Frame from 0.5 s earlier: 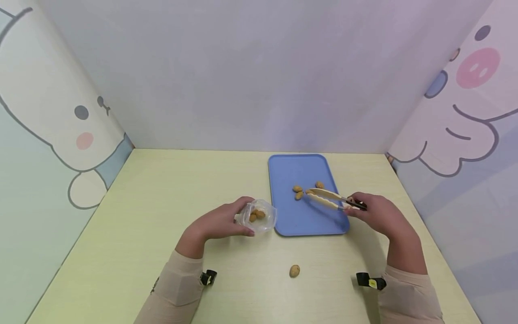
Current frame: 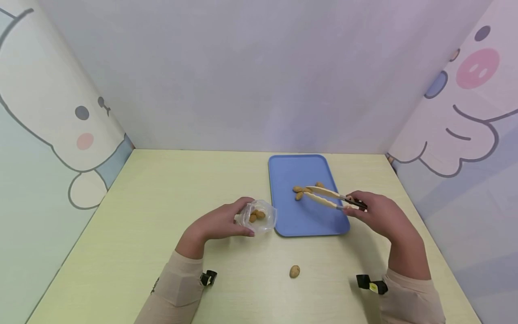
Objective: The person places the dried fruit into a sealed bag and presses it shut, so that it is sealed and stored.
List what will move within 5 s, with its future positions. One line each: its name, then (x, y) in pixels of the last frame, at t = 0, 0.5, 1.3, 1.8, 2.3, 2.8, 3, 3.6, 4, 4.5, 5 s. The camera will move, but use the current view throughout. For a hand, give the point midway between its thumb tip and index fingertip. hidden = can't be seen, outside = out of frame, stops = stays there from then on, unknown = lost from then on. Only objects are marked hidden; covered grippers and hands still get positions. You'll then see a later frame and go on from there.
cream-tipped metal tongs: (333, 198) (329, 199) (315, 207) (307, 213) (302, 217) (304, 216) (313, 211) (331, 199) (338, 196) stops
brown dried fruit piece: (306, 190) (300, 190) (282, 199) (272, 207) (266, 213) hidden hidden hidden hidden hidden hidden
right hand: (349, 211) (344, 211) (330, 217) (319, 220) (312, 224) (315, 223) (325, 218) (342, 208) (350, 204) (354, 204) (355, 207)

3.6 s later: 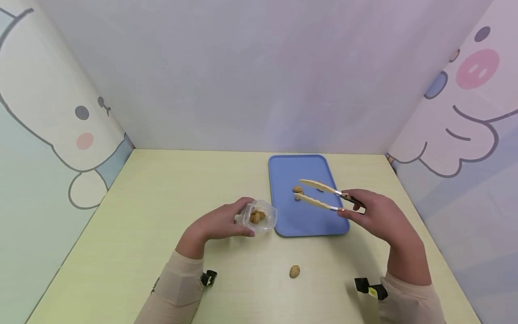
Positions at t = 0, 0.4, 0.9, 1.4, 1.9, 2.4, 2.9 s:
cream-tipped metal tongs: (331, 199) (338, 196) (342, 195) stops
right hand: (343, 208) (351, 205) (354, 204) stops

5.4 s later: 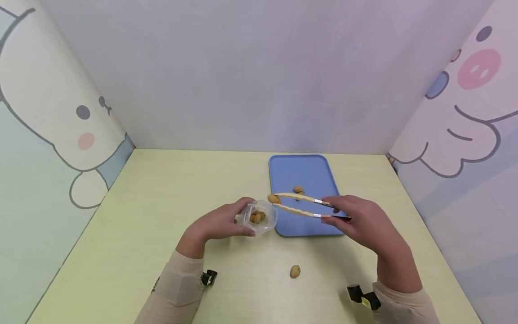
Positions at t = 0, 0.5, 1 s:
cream-tipped metal tongs: (312, 208) (306, 215) (302, 217)
brown dried fruit piece: (274, 199) (266, 210) (262, 215)
right hand: (325, 216) (317, 221) (312, 223)

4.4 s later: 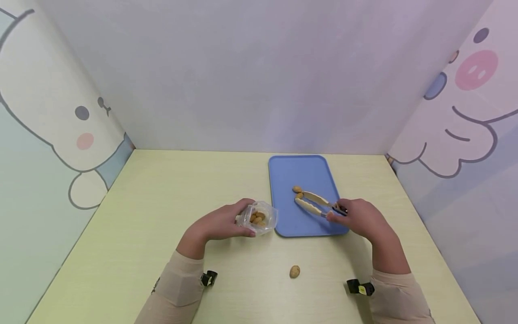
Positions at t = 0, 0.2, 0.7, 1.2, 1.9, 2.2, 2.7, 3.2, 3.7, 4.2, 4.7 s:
cream-tipped metal tongs: (321, 205) (321, 205) (324, 200) (324, 198) (316, 205) (312, 210) (306, 216) (305, 218) (303, 217) (304, 215) (314, 203)
brown dried fruit piece: (299, 195) (299, 194) (299, 188) (295, 184) (281, 191) (275, 198) (268, 209) (267, 215) (266, 217) (264, 219) hidden
right hand: (336, 219) (336, 218) (337, 215) (337, 213) (328, 217) (323, 220) (318, 223) (316, 223) (314, 221) (316, 219) (324, 209)

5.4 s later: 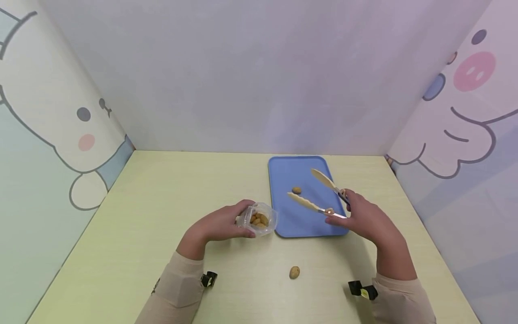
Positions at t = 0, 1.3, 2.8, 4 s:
brown dried fruit piece: (296, 191) (297, 189) (295, 179) (281, 187)

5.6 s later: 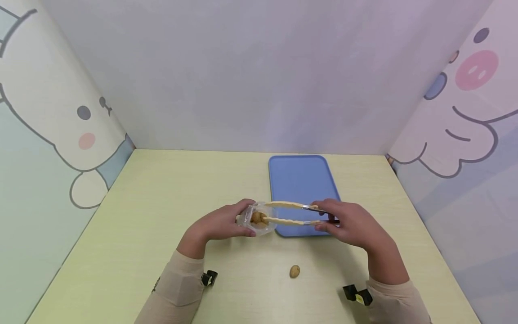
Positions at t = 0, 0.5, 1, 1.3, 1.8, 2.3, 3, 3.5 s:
cream-tipped metal tongs: (303, 214) (307, 206) (317, 195) (328, 187) (366, 188) (368, 199) (366, 212) (368, 216)
right hand: (316, 221) (320, 214) (330, 208) (340, 198) (376, 197) (377, 213) (371, 225) (385, 209)

